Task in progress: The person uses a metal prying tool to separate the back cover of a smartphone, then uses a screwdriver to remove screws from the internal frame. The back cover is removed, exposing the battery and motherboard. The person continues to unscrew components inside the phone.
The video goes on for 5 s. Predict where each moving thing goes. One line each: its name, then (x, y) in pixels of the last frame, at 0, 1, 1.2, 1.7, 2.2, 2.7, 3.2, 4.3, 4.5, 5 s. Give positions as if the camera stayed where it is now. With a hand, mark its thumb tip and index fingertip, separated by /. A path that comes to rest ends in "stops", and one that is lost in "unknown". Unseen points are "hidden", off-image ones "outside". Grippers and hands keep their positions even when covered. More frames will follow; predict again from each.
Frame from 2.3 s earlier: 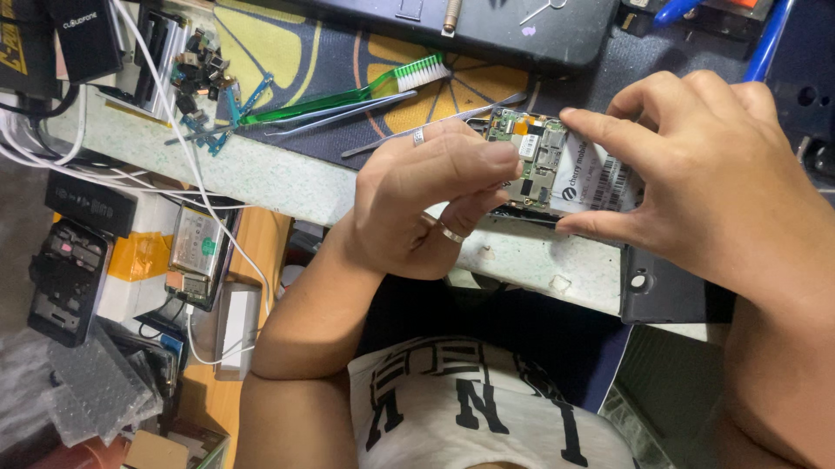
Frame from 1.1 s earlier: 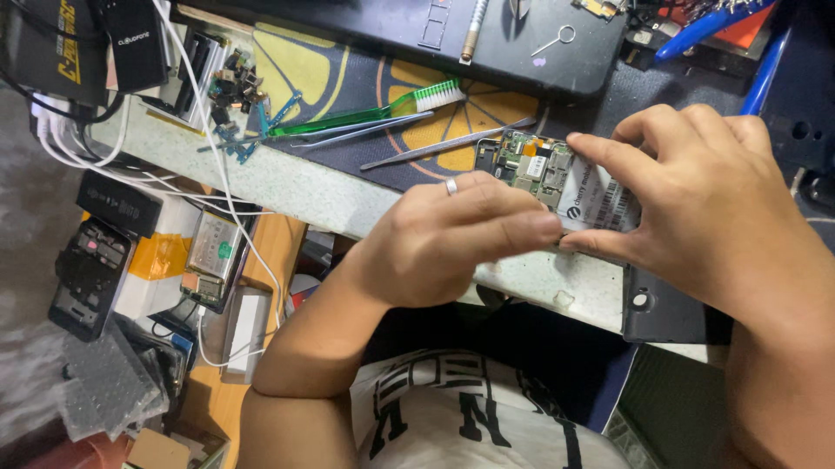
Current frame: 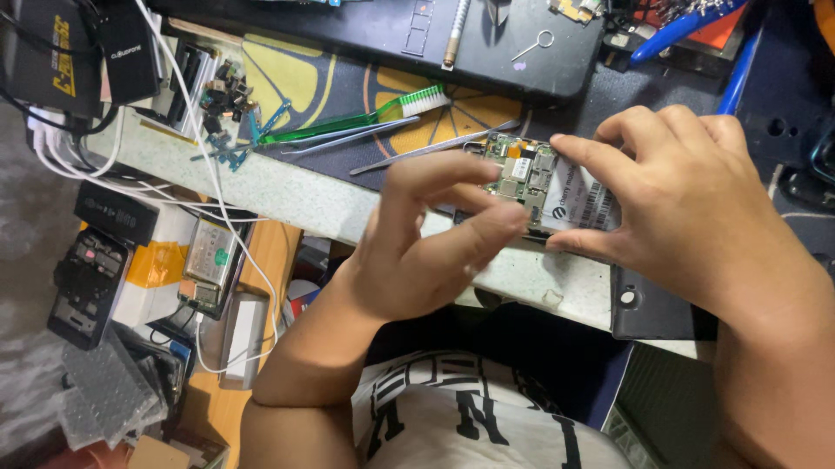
silver precision screwdriver with red cap: hidden hidden hidden hidden (474, 202) (476, 196) (414, 204) hidden hidden hidden
left hand: (497, 227)/(513, 208) (489, 220)/(497, 193) (494, 220)/(495, 191) (495, 222)/(492, 180) (511, 228)/(425, 160) (517, 222)/(428, 157) (448, 211)/(361, 168) (462, 231)/(472, 212) (456, 240)/(484, 223) (475, 210)/(471, 180)
right hand: (559, 239)/(565, 141) (558, 240)/(561, 142) (558, 240)/(561, 142) (556, 239)/(561, 139) (553, 229)/(543, 198) (550, 222)/(562, 196) (545, 241)/(539, 153) stops

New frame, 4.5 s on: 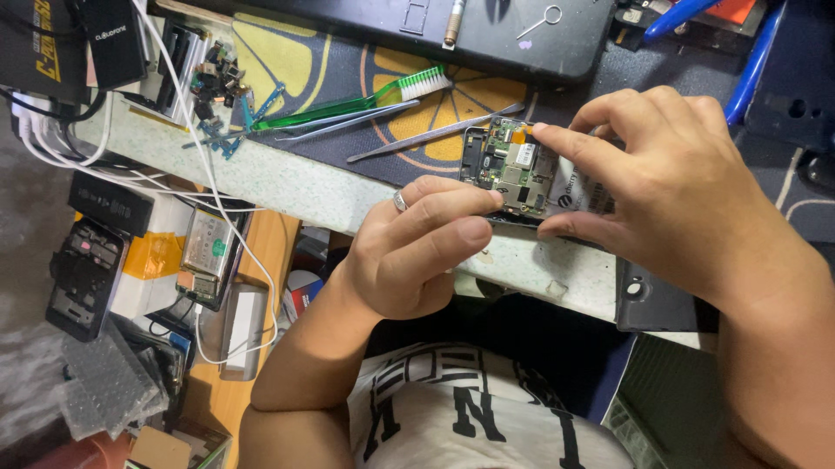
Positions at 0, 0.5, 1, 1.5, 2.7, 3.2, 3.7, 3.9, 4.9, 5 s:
silver precision screwdriver with red cap: hidden hidden hidden hidden hidden hidden (440, 196) (456, 195) (472, 247) (470, 266)
left hand: (455, 231)/(484, 214) (475, 199)/(471, 168) (483, 229)/(477, 192) (481, 218)/(485, 196) (486, 225)/(488, 189) (488, 221)/(486, 189) (476, 207)/(400, 144) (502, 212)/(409, 153) (484, 263)/(425, 242) (487, 275)/(438, 285)
right hand: (549, 231)/(544, 136) (549, 233)/(542, 135) (550, 232)/(543, 135) (550, 232)/(543, 134) (552, 230)/(544, 134) (553, 230)/(546, 132) (550, 231)/(542, 134) (549, 221)/(539, 170) (569, 210)/(555, 173) (564, 209)/(556, 173)

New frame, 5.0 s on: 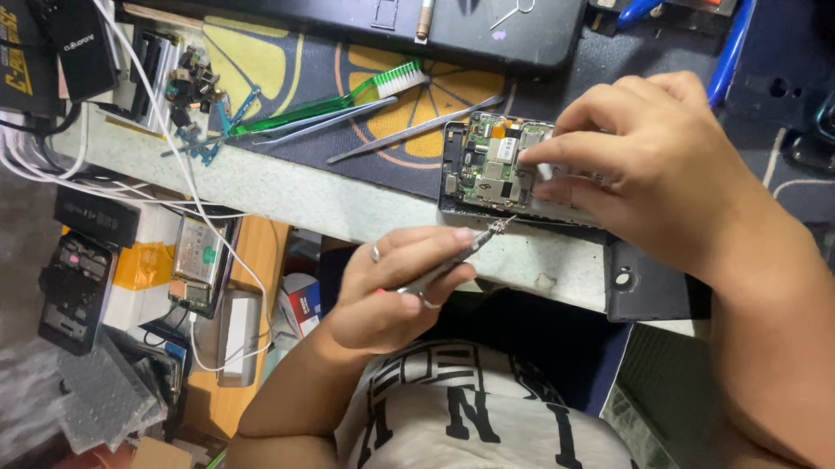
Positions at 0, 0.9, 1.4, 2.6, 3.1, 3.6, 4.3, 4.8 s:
silver precision screwdriver with red cap: (450, 262) (453, 257) (452, 248) (447, 246) (448, 240) (460, 228) (430, 226) (483, 261)
left hand: (469, 269)/(415, 283) (463, 268)/(439, 277) (447, 256)/(444, 255) (445, 263)/(440, 254) (450, 246)/(438, 249) (461, 242)/(457, 218) (436, 236)/(424, 207) (477, 267)/(458, 240)
right hand: (546, 198)/(535, 163) (545, 199)/(536, 165) (540, 204)/(522, 177) (540, 211)/(523, 182) (540, 211)/(526, 182) (537, 210)/(526, 180) (521, 205)/(520, 191) (524, 203)/(518, 190)

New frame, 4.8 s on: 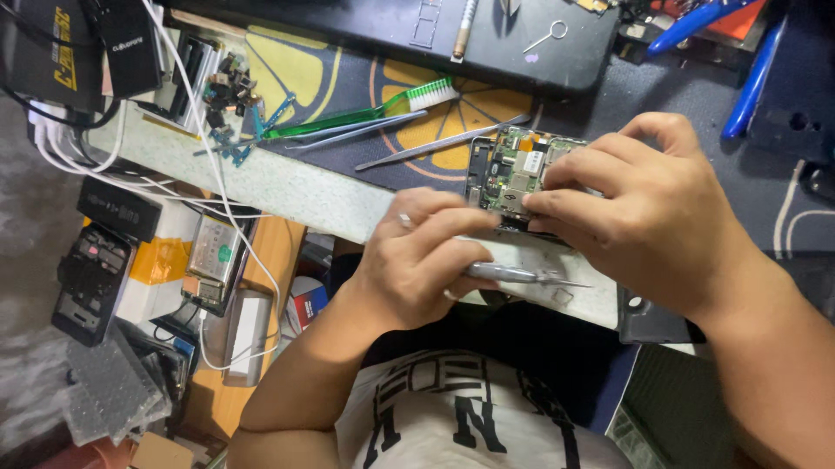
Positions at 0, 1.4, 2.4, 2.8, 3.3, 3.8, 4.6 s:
opened smartphone with exposed motherboard and battery: (556, 186) (575, 188) (573, 187) (568, 187) (571, 192) (567, 187) (562, 189)
silver precision screwdriver with red cap: (502, 272) (515, 271) (515, 270) (508, 258) (461, 151) (443, 169) (476, 231)
left hand: (496, 278)/(479, 250) (502, 265)/(477, 258) (496, 261)/(478, 257) (495, 261)/(481, 248) (456, 174)/(449, 132) (444, 179)/(422, 161) (514, 251)/(472, 219)
right hand: (544, 219)/(539, 206) (666, 98)/(667, 103) (590, 173)/(609, 131) (587, 184)/(606, 139) (570, 193)/(602, 142) (560, 216)/(579, 131) (554, 216)/(573, 144)

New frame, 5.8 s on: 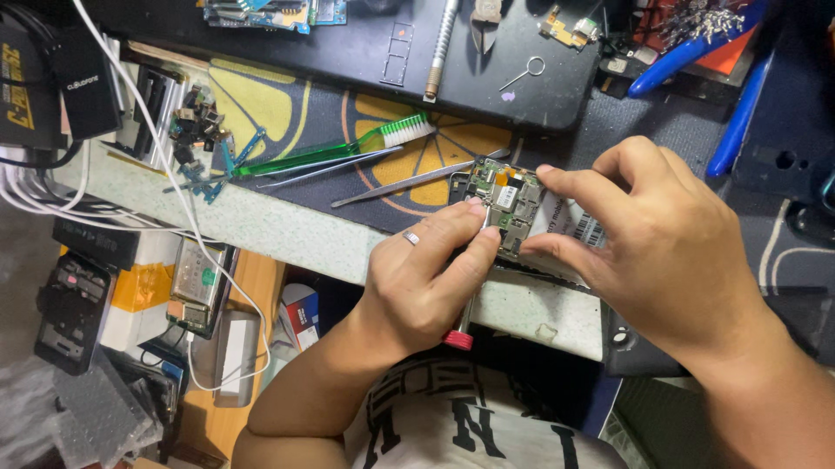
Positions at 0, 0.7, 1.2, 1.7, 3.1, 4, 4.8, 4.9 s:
opened smartphone with exposed motherboard and battery: (540, 219) (540, 217) (542, 219) (542, 219) (529, 226) (508, 223) stops
silver precision screwdriver with red cap: (475, 267) (495, 269) (464, 266) (449, 259) (476, 277) (470, 266) stops
left hand: (483, 255)/(491, 226) (503, 240)/(495, 241) (476, 251)/(481, 228) (486, 234)/(473, 221) (483, 252)/(484, 245) (484, 255)/(480, 235) stops
right hand: (531, 246)/(553, 174) (534, 247)/(554, 174) (533, 246)/(555, 173) (533, 247)/(551, 174) (514, 215)/(514, 179) (511, 192)/(501, 170) (512, 195)/(504, 172) (516, 205)/(505, 180)

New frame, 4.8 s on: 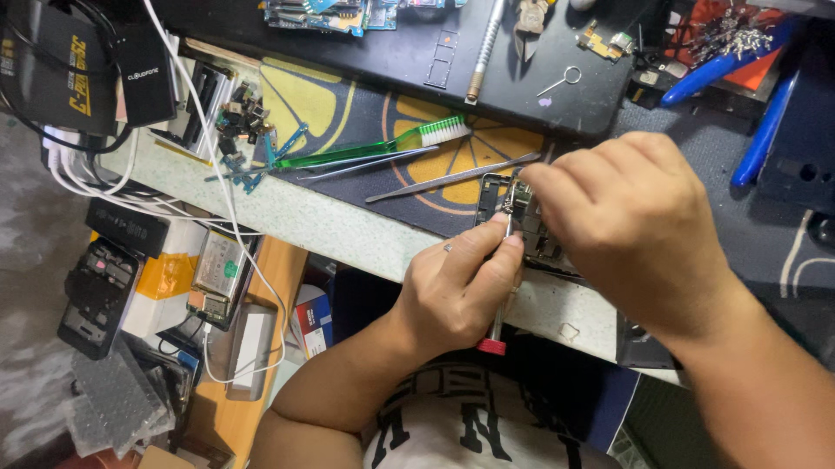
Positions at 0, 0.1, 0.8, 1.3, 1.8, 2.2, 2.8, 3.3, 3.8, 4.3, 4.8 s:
opened smartphone with exposed motherboard and battery: (545, 228) (548, 226) (561, 227) (567, 231) (580, 231) (585, 230) (575, 228) (573, 227) (591, 213) stops
silver precision screwdriver with red cap: (502, 264) (504, 264) (500, 265) (504, 269) (510, 273) (511, 274) (507, 269) (479, 263) (458, 232) (476, 233) (464, 208)
left hand: (514, 254)/(513, 232) (514, 256)/(514, 233) (514, 250)/(516, 232) (518, 248)/(517, 237) (519, 256)/(526, 245) (518, 258)/(529, 245) (512, 261)/(523, 241) (513, 241)/(501, 232) (511, 240)/(478, 212) (527, 226)/(508, 209) (518, 218)/(489, 191)
right hand: (546, 199)/(539, 176) (550, 208)/(540, 184) (553, 174)/(562, 147) (560, 186)/(556, 170) (569, 166)/(607, 126) (590, 160)/(641, 117) (585, 265)/(612, 170) (573, 276)/(594, 175) (580, 238)/(616, 180) stops

